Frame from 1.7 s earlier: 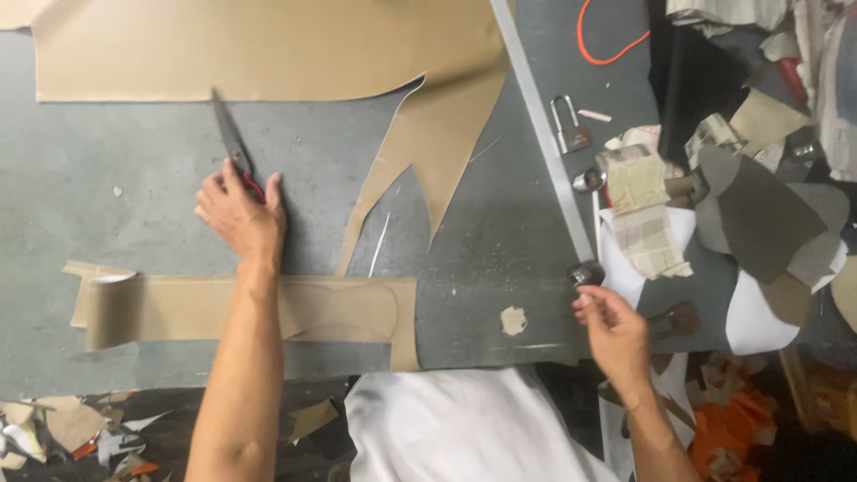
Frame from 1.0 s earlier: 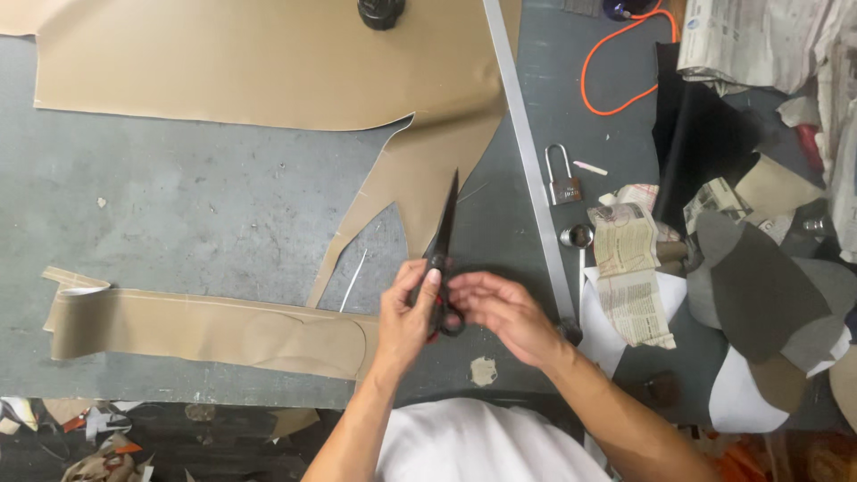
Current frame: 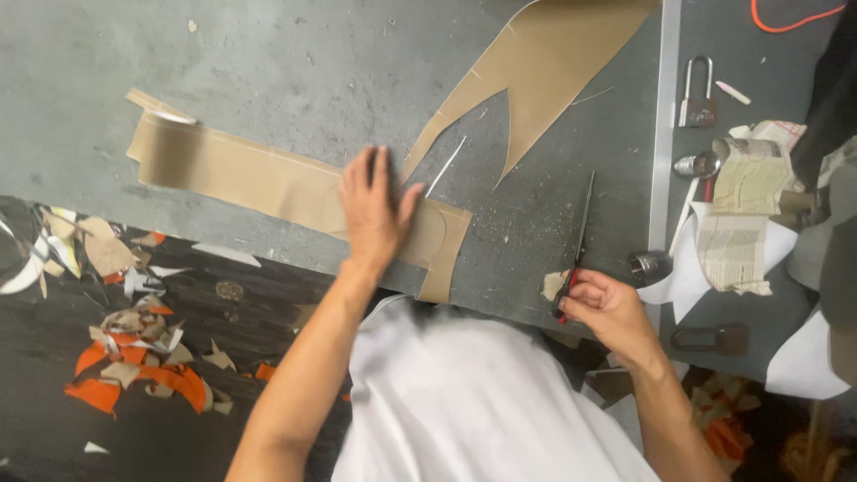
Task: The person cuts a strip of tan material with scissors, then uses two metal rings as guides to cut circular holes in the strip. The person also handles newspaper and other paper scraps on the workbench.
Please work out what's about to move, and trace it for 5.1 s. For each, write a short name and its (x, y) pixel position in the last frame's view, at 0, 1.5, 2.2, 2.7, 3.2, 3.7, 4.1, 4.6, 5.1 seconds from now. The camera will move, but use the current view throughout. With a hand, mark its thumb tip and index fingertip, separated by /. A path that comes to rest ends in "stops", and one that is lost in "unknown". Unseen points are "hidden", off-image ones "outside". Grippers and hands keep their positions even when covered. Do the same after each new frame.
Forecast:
scissors with red and black handles: (577, 257) (594, 213) (539, 203) stops
dark metal socket ring: (649, 268) (649, 268) (649, 268) (649, 268) (634, 246) (622, 229) (533, 219) (426, 205) (464, 199)
narrow tan scrap: (426, 141) (64, 103) hidden hidden hidden hidden hidden hidden hidden
thin white sliver: (446, 166) (99, 139) outside stops
left hand: (414, 190)/(380, 155) (43, 155)/(7, 131) (366, 231)/(365, 198) (371, 230)/(373, 195) (375, 234)/(382, 200) (384, 242)/(388, 206) unknown
right hand: (560, 302)/(565, 273) (581, 249)/(612, 222) (436, 234)/(463, 221) (435, 235)/(462, 223) (610, 190)/(626, 189) (616, 224)/(640, 214) (540, 234)/(555, 202) (439, 223)/(443, 191) (472, 214)/(480, 182)

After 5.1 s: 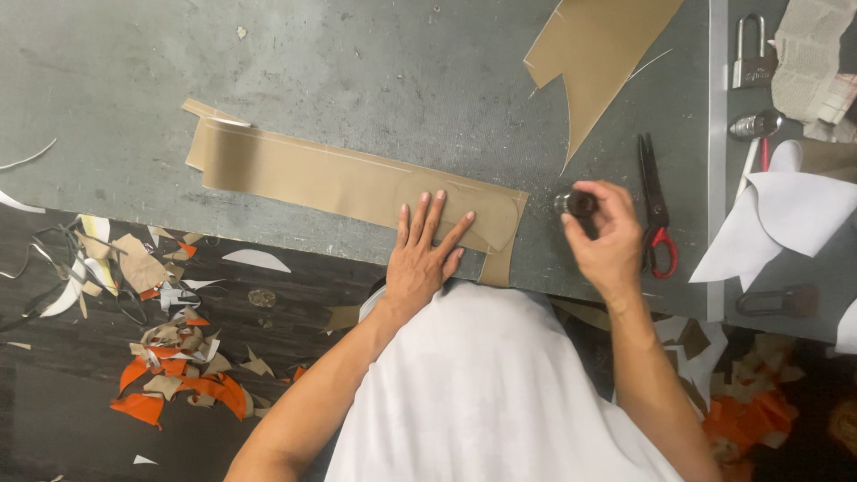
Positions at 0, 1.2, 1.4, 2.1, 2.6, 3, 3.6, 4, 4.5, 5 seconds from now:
scissors with red and black handles: (656, 214) (656, 214) (656, 214) (645, 200) (632, 195) (648, 200) (463, 306) (470, 279) stops
dark metal socket ring: (577, 204) (502, 203) (502, 203) (502, 203) (485, 200) (498, 189) stops
shiny chrome socket ring: (755, 125) (657, 110) (475, 184) (408, 182) stops
left hand: (463, 250)/(472, 212) (419, 214)/(419, 187) (417, 217)/(411, 175) (412, 229)/(400, 187) (474, 218)/(493, 168) (491, 217)/(531, 181) (492, 220)/(510, 186) (495, 219)/(502, 189) stops
right hand: (565, 216)/(578, 184) (634, 129)/(667, 94) (470, 203)/(474, 157) (605, 227)/(622, 208) (602, 244)/(633, 206) (604, 253)/(642, 218) (410, 350)/(420, 330) (412, 318)/(427, 306) (415, 318)/(426, 313) (420, 323)/(432, 317)

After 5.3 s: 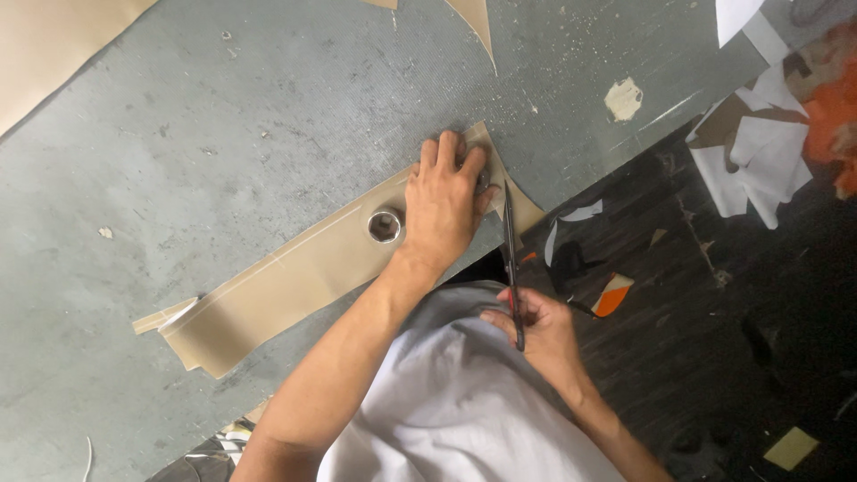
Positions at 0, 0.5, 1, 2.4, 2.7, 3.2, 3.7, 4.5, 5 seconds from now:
scissors with red and black handles: (512, 265) (518, 258) (526, 250) (557, 183) (559, 164) (576, 135) (561, 106) (528, 54) (514, 48)
left hand: (493, 196)/(483, 158) (492, 197)/(485, 157) (490, 199)/(482, 157) (491, 169)/(465, 109) (487, 166)/(453, 106) (495, 157)/(459, 105) (488, 160)/(441, 129) (479, 153)/(429, 134) (482, 153)/(428, 134)
right hand: (486, 317)/(496, 301) (496, 313)/(506, 295) (512, 303)/(521, 283) (579, 246)/(581, 224) (586, 226)/(588, 204) (618, 189)/(618, 167) (620, 148)/(620, 120) (599, 62)/(592, 34) (583, 54)/(574, 26)

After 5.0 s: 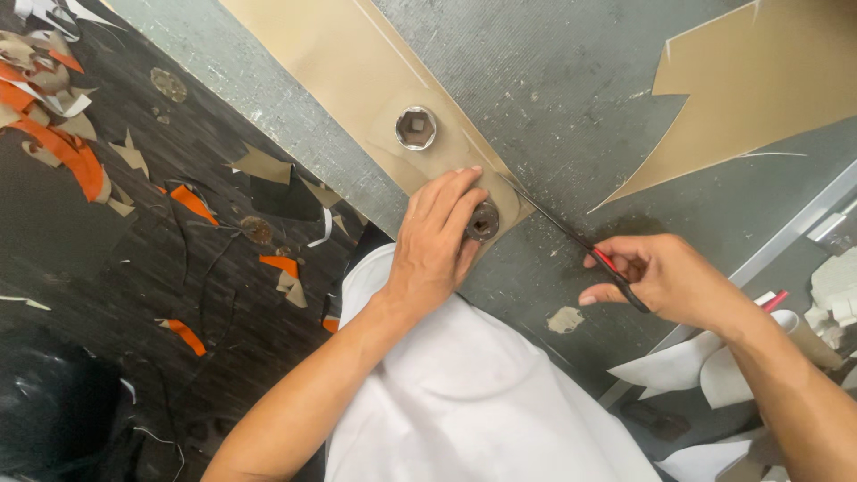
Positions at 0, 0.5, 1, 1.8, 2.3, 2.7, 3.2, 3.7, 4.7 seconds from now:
scissors with red and black handles: (576, 241) (571, 236) (561, 226) (561, 209) (567, 194) (556, 243) (494, 271) (480, 275) (510, 277)
dark metal socket ring: (482, 221) (482, 221) (482, 221) (482, 221) (482, 221) (482, 221) (464, 209) (461, 209) (455, 209)
long tan material strip: (348, 67) (348, 67) (348, 67) (348, 67) (348, 67) (348, 67) (362, 82) (356, 81) (359, 45)
left hand: (470, 246)/(483, 193) (472, 247)/(480, 192) (473, 245)/(475, 192) (470, 241)/(472, 192) (473, 240)/(473, 191) (469, 237)/(467, 188) (484, 234)/(468, 187) (481, 236)/(463, 183) (484, 237)/(478, 189)
right hand: (582, 299)/(589, 271) (571, 291)/(577, 262) (565, 283)/(573, 253) (575, 275)/(571, 243) (583, 258)/(591, 226) (579, 313)/(564, 286) (483, 319)/(481, 297) (462, 313)/(464, 300) (491, 316)/(500, 301)

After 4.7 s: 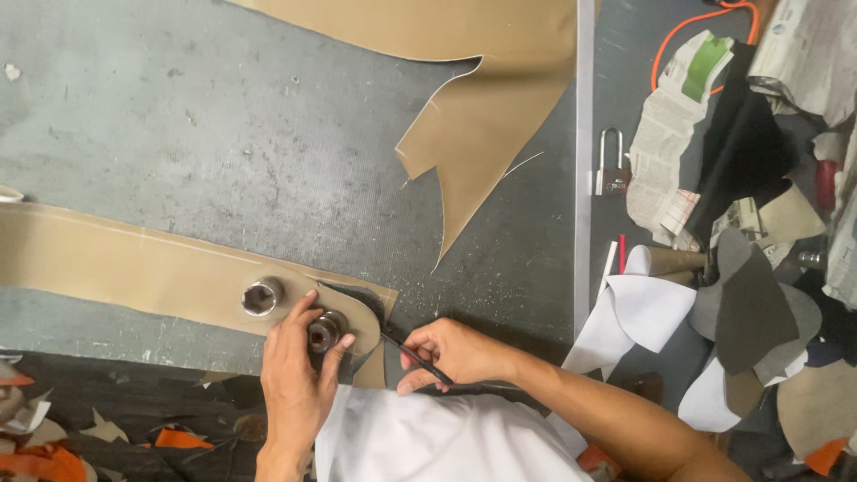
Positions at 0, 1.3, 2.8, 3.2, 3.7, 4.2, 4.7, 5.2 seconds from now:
scissors with red and black handles: (406, 351) (412, 331) (384, 296) (376, 289) (398, 291) (458, 318) (437, 374) (443, 349)
curved tan offcut with white backing: (372, 367) (372, 367) (372, 367) (372, 367) (372, 367) (372, 367) (372, 367) (358, 353)
left hand: (351, 339)/(318, 311) (352, 339)/(314, 316) (353, 340)/(311, 317) (354, 341)/(312, 317) (352, 330)/(317, 307) (364, 308)/(333, 283) (336, 321)/(298, 291) (302, 371)/(287, 362)
right hand: (404, 395)/(416, 374) (414, 373)/(418, 351) (399, 351)/(403, 323) (394, 342)/(399, 315) (420, 345)/(429, 315) (460, 374)/(470, 357) (453, 428)/(453, 403) (452, 405)/(453, 385)

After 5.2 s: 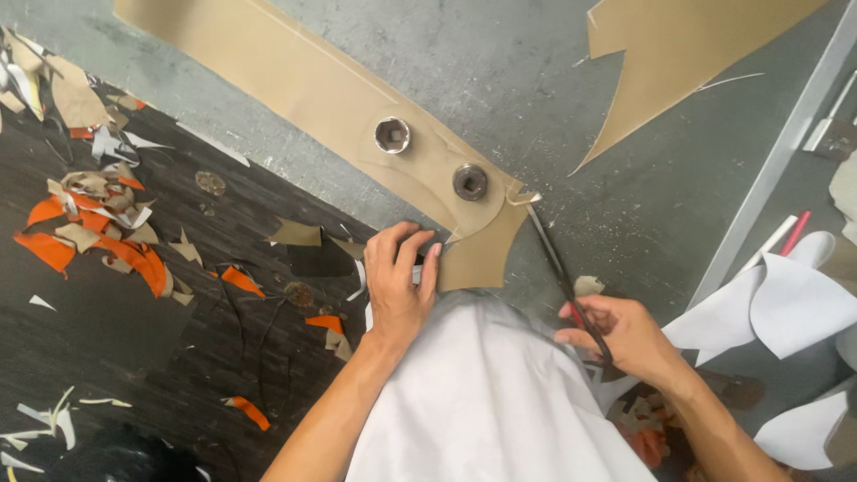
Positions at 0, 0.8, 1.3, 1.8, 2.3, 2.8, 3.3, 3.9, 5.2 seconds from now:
scissors with red and black handles: (565, 284) (620, 258) (558, 321) (518, 289) (523, 287) (518, 287) (511, 282) (504, 270) (494, 263)
curved tan offcut with white backing: (482, 254) (535, 238) (540, 50) stops
left hand: (436, 247)/(427, 232) (515, 277)/(522, 254) (487, 191)/(477, 148) (469, 194)/(464, 153) (458, 220)/(448, 190) (458, 222)/(448, 189) (457, 223)/(443, 183) (456, 225)/(436, 177) (451, 220)/(424, 178)
right hand: (558, 340)/(561, 323) (591, 313)/(591, 294) (559, 373)/(560, 353) (523, 354)/(522, 328) (520, 348)/(526, 325) (512, 345)/(522, 323) (503, 342)/(515, 323) (502, 332)/(513, 311) (502, 327)/(511, 307)

